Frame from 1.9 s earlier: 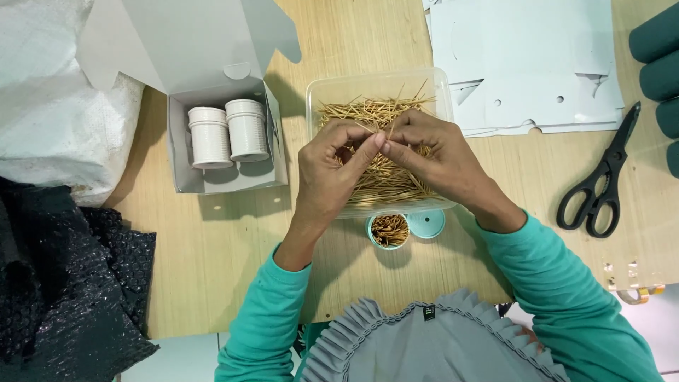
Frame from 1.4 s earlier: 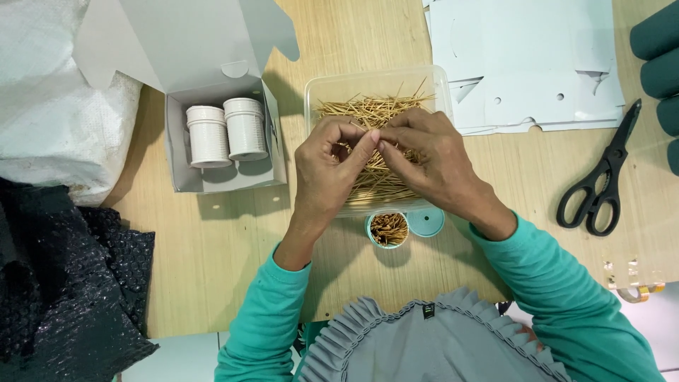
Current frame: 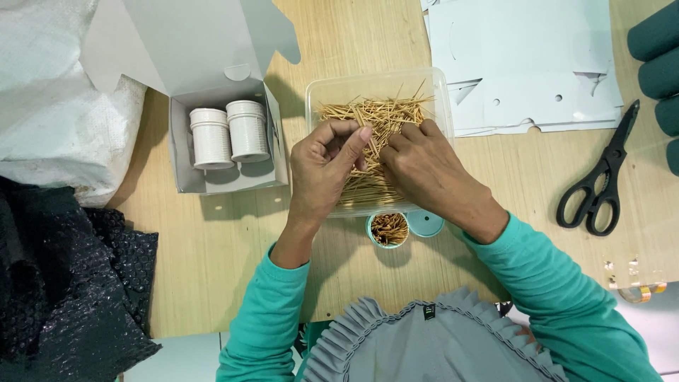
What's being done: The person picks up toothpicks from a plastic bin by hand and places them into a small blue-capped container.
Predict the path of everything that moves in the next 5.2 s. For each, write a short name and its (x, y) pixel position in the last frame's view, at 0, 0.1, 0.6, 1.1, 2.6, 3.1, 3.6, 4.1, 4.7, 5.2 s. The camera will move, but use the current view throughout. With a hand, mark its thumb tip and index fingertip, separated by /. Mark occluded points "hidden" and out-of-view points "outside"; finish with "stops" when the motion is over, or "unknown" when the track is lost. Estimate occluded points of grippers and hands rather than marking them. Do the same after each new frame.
small bunch of toothpicks: (363, 124) (362, 124) (367, 132) (374, 129) (380, 155) (395, 212) (387, 232) hidden hidden hidden
left hand: (365, 131)/(365, 131) (364, 131)/(366, 130) (360, 128)/(362, 128) (372, 136)/(372, 134) (382, 154)/(384, 146) (399, 219)/(400, 223) (379, 240)/(383, 229) (351, 178)/(355, 172) (359, 144)/(365, 138) (382, 150)/(386, 135)
right hand: (384, 163)/(392, 162) (381, 164)/(393, 163) (413, 128)/(407, 128) (383, 137)/(381, 142) (386, 160)/(382, 158) (399, 211)/(386, 191) (394, 236)/(390, 234) (388, 176)/(388, 163) (376, 152)/(387, 153) (391, 147)/(386, 144)

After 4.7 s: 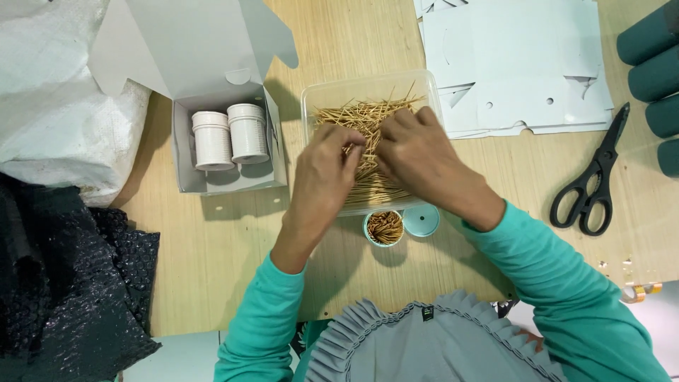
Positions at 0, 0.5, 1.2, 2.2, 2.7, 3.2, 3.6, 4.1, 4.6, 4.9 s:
small bunch of toothpicks: hidden (383, 146) (377, 138) (387, 147) (379, 214) (377, 225) hidden hidden hidden hidden
left hand: (356, 145)/(362, 139) (378, 149)/(382, 135) (374, 136)/(377, 130) (386, 154)/(385, 149) (388, 218)/(392, 214) (367, 232)/(372, 218) (359, 190)/(362, 187) (352, 179)/(362, 172) (348, 138)/(357, 122) (374, 162)/(374, 141)
right hand: (373, 153)/(384, 154) (387, 147)/(382, 145) (376, 149)/(374, 144) (393, 151)/(385, 101) (390, 220)/(379, 202) (385, 239)/(372, 224) (396, 171)/(397, 169) (379, 171)/(384, 164) (380, 140)/(384, 147) (381, 136)/(383, 142)

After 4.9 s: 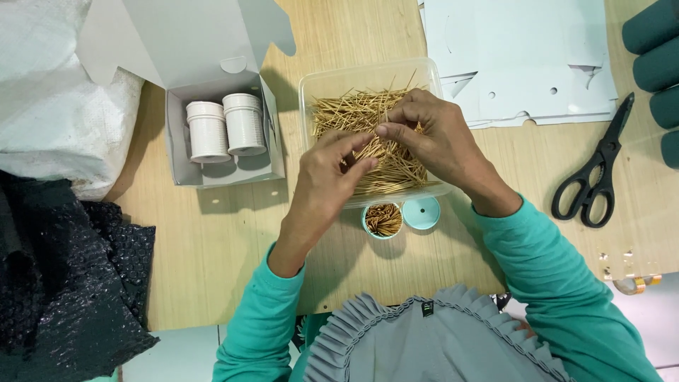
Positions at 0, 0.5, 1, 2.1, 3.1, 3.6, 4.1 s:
small bunch of toothpicks: (380, 128) (374, 139) (386, 160) (383, 220) hidden hidden hidden
left hand: (371, 153)/(372, 132) (372, 145)/(377, 144) (384, 165)/(388, 165) (394, 224)/(393, 214) (349, 171)/(352, 170) (378, 150)/(383, 143) (381, 154)/(384, 159)
right hand: (379, 127)/(380, 133) (372, 136)/(374, 140) (383, 138)/(367, 90) (390, 221)/(379, 211) (381, 161)/(380, 159) (384, 133)/(382, 132) (382, 125)/(375, 132)

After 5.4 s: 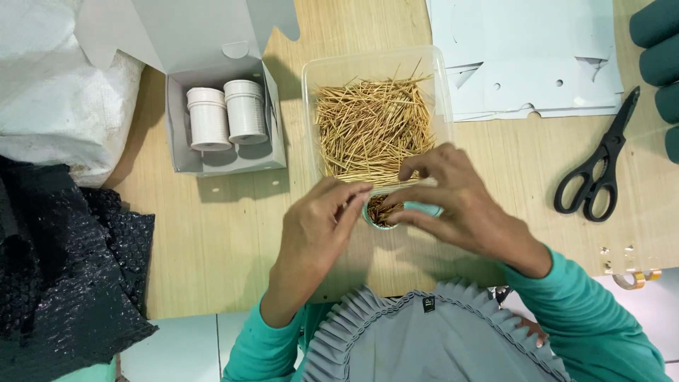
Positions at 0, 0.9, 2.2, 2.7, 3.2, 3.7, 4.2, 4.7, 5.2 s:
small bunch of toothpicks: hidden hidden (367, 127) (381, 136) (386, 135) (397, 128) (387, 173) (354, 143) (360, 143)
left hand: (367, 195)/(371, 187) (346, 157)/(354, 153) (370, 138)/(369, 131) (379, 149)/(380, 141) (384, 152)/(383, 142) (383, 152)/(378, 127) (392, 189)/(393, 184) (357, 147)/(358, 145) (364, 150)/(364, 146)
right hand: (390, 216)/(389, 206) (373, 153)/(385, 149) (391, 125)/(384, 114) (388, 134)/(386, 124) (391, 128)/(390, 123) (400, 123)/(402, 120) (392, 169)/(387, 162) (376, 153)/(371, 151) (393, 138)/(389, 139)

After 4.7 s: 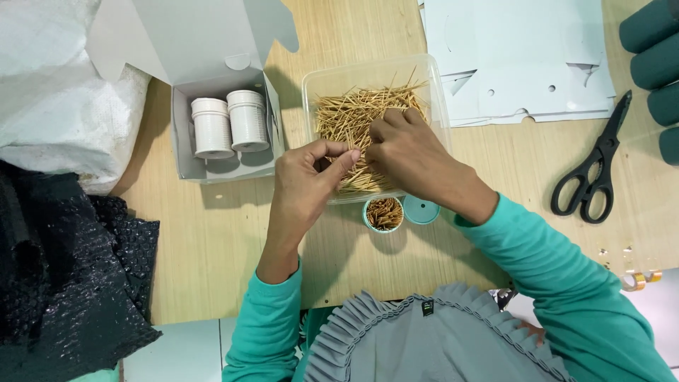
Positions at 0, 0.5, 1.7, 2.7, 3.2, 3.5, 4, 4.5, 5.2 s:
small bunch of toothpicks: (352, 151) (357, 150) (381, 216) hidden hidden hidden hidden hidden hidden
left hand: (355, 154)/(356, 152) (361, 158)/(362, 154) (383, 229)/(382, 205) (342, 133)/(354, 104) (365, 147)/(375, 129) (379, 148)/(383, 146) (385, 152)/(382, 157) (385, 154)/(385, 148) (389, 158)/(393, 155)
right hand: (375, 160)/(370, 158) (390, 145)/(386, 146) (386, 227)/(386, 213) (376, 153)/(379, 151) (382, 128)/(378, 136) (378, 139)/(374, 134) (383, 140)/(377, 137) (385, 139)/(381, 141) (394, 123)/(385, 97)

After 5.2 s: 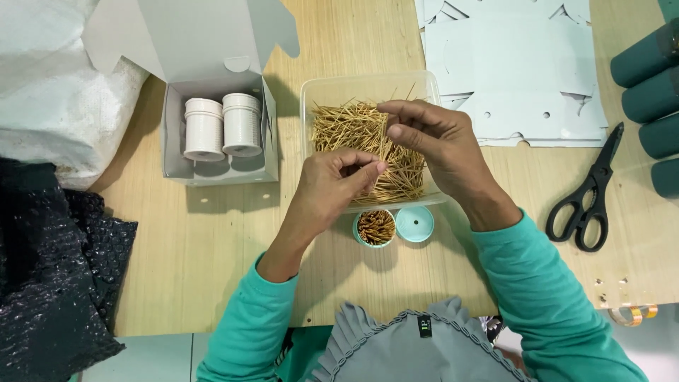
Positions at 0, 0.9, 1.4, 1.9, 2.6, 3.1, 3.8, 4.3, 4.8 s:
small bunch of toothpicks: (383, 146) (383, 157) (363, 139) (371, 145) (377, 235) hidden hidden hidden hidden
small bunch of toothpicks: hidden hidden hidden hidden hidden hidden hidden (364, 177) (368, 134)
left hand: (383, 164)/(387, 162) (388, 168)/(388, 167) (371, 150)/(371, 149) (378, 158)/(377, 147) (382, 238)/(390, 229) (356, 216)/(364, 202) (373, 181)/(364, 177) (350, 137)/(357, 130) (336, 99)/(352, 84)
right hand: (389, 128)/(382, 102) (383, 143)/(381, 127) (377, 172)/(374, 167) (383, 137)/(381, 129) (380, 232)/(375, 221) (393, 216)/(389, 206) (390, 175)/(389, 170) (371, 188)/(370, 178) (377, 134)/(379, 136)

